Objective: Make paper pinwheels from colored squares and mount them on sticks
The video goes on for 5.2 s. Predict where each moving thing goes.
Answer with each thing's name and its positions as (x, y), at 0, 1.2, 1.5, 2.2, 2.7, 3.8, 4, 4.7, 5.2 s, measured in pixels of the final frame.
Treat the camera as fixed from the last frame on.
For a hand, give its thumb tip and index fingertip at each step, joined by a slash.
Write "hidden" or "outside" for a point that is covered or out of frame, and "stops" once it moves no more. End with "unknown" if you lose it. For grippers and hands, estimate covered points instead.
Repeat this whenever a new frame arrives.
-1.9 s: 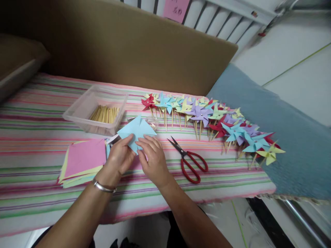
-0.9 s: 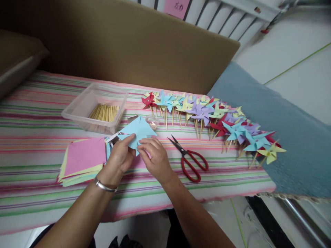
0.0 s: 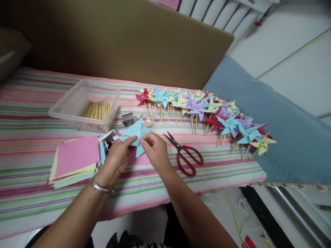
light blue paper pinwheel: (138, 136) (138, 140) (141, 144) (142, 140) (130, 134) (130, 134) (131, 134) (137, 138) (139, 139)
left hand: (139, 135)/(136, 137) (141, 141)/(138, 136) (143, 145)/(142, 141) (142, 140)/(141, 140) (130, 135)/(129, 132) (130, 136)/(126, 136) (132, 136)/(130, 135) (139, 140)/(137, 141) (141, 141)/(139, 143)
right hand: (142, 140)/(141, 142) (149, 135)/(155, 123) (144, 144)/(144, 129) (145, 140)/(149, 131) (143, 142)/(148, 123) (137, 145)/(132, 145) (138, 144)/(134, 144) (141, 142)/(141, 143) (142, 142)/(142, 144)

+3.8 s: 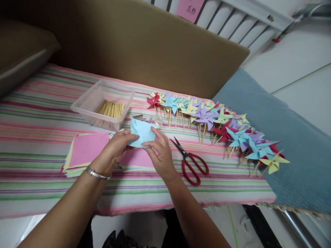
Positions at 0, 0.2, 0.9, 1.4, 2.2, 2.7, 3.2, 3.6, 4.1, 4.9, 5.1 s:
light blue paper pinwheel: (141, 134) (142, 134) (147, 139) (148, 140) (152, 155) (157, 143) (151, 142) (139, 135) (142, 137) (148, 142) (148, 142)
left hand: (142, 137)/(137, 136) (143, 137)/(141, 136) (149, 142)/(147, 142) (151, 143)/(148, 145) (151, 157)/(150, 158) (156, 144)/(155, 142) (152, 141)/(150, 141) (140, 134)/(136, 134) (143, 137)/(140, 136) (150, 144)/(149, 143) (150, 144)/(149, 144)
right hand: (147, 146)/(142, 145) (148, 145)/(144, 145) (150, 143)/(151, 145) (151, 143)/(151, 145) (152, 155)/(150, 136) (158, 140)/(163, 130) (154, 140)/(159, 129) (153, 151)/(145, 139) (147, 148)/(145, 148) (151, 145)/(151, 146) (151, 145)/(152, 146)

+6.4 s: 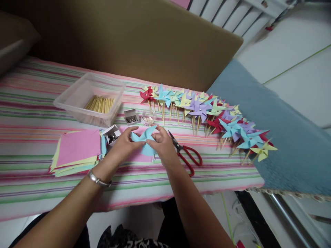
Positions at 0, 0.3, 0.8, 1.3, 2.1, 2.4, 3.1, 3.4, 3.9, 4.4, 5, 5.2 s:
light blue paper pinwheel: (145, 141) (144, 138) (138, 136) (131, 131) (130, 132) (132, 135) (137, 139) (138, 139) (140, 137) (142, 180) hidden hidden
left hand: (146, 141)/(138, 127) (147, 138)/(147, 136) (139, 135)/(137, 134) (132, 131)/(127, 130) (131, 133)/(127, 132) (135, 136)/(133, 134) (140, 141)/(141, 138) (141, 142)/(142, 140) (143, 139)/(140, 141) (148, 190)/(141, 181) unknown
right hand: (146, 140)/(151, 126) (146, 137)/(150, 127) (144, 137)/(148, 127) (141, 144)/(136, 137) (141, 143)/(137, 141) (141, 142)/(138, 141) (142, 141)/(141, 142) (142, 141)/(142, 142) (144, 138)/(149, 132) (164, 193)/(155, 177) unknown

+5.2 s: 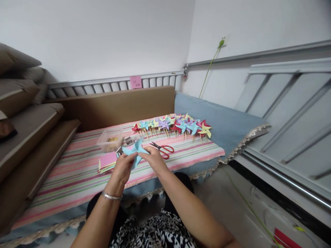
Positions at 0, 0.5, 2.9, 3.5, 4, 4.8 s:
light blue paper pinwheel: (137, 152) (147, 152) (106, 146) (109, 144) stops
left hand: (139, 152)/(138, 152) (147, 152)/(145, 152) (107, 146)/(106, 146) (110, 145)/(109, 145) stops
right hand: (139, 152)/(140, 153) (150, 155)/(150, 154) (139, 154)/(140, 154) (139, 153)/(138, 153) (133, 153)/(133, 153) (133, 154)/(132, 155)

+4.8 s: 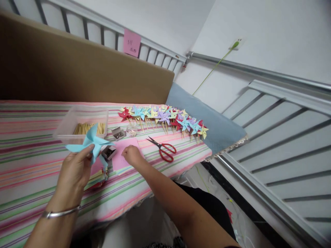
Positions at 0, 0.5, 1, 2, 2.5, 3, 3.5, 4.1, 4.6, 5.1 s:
light blue paper pinwheel: (92, 144) (90, 145) (89, 145) (90, 146) (98, 147) (114, 149) (114, 150) (114, 152) (117, 154) (118, 155)
small metal pin: hidden hidden hidden (124, 159) (124, 149) (117, 152) (118, 152) (118, 152) (120, 154) (121, 154)
left hand: (96, 145)/(90, 145) (94, 145)/(89, 148) (93, 146)/(89, 148) (94, 146)/(91, 147) (101, 146)/(99, 147) (117, 149)/(116, 147) (117, 149)/(117, 147) (118, 150)/(118, 148) (121, 153)/(121, 149) (121, 154)/(122, 149)
right hand: (124, 155)/(122, 156) (127, 153)/(124, 155) (123, 156)/(124, 159) (127, 159)/(123, 162) (125, 149)/(125, 150) (119, 153)/(117, 153) (119, 153)/(119, 153) (120, 152)/(120, 153) (120, 153)/(122, 154) (122, 153)/(124, 153)

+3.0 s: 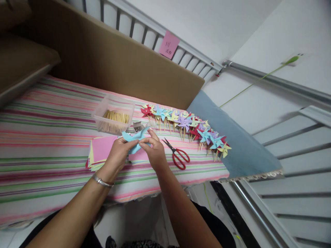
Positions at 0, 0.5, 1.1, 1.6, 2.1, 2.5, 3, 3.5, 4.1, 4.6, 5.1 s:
light blue paper pinwheel: (138, 139) (138, 140) (137, 141) (139, 144) (141, 145) (141, 144) (141, 144) (141, 142) (49, 109) (42, 109) (105, 150)
left hand: (141, 140)/(139, 138) (141, 140)/(140, 138) (142, 141)/(141, 139) (143, 144)/(143, 141) (145, 145)/(145, 141) (144, 145)/(145, 142) (144, 144)/(144, 141) (142, 142)/(142, 138) (55, 113)/(49, 112) (50, 111)/(46, 110) (109, 150)/(107, 148)
right hand: (141, 144)/(139, 143) (142, 144)/(140, 144) (142, 143)/(141, 144) (142, 145)/(143, 145) (145, 144)/(146, 145) (144, 144)/(145, 145) (143, 144)/(145, 144) (148, 142)/(148, 140) unknown

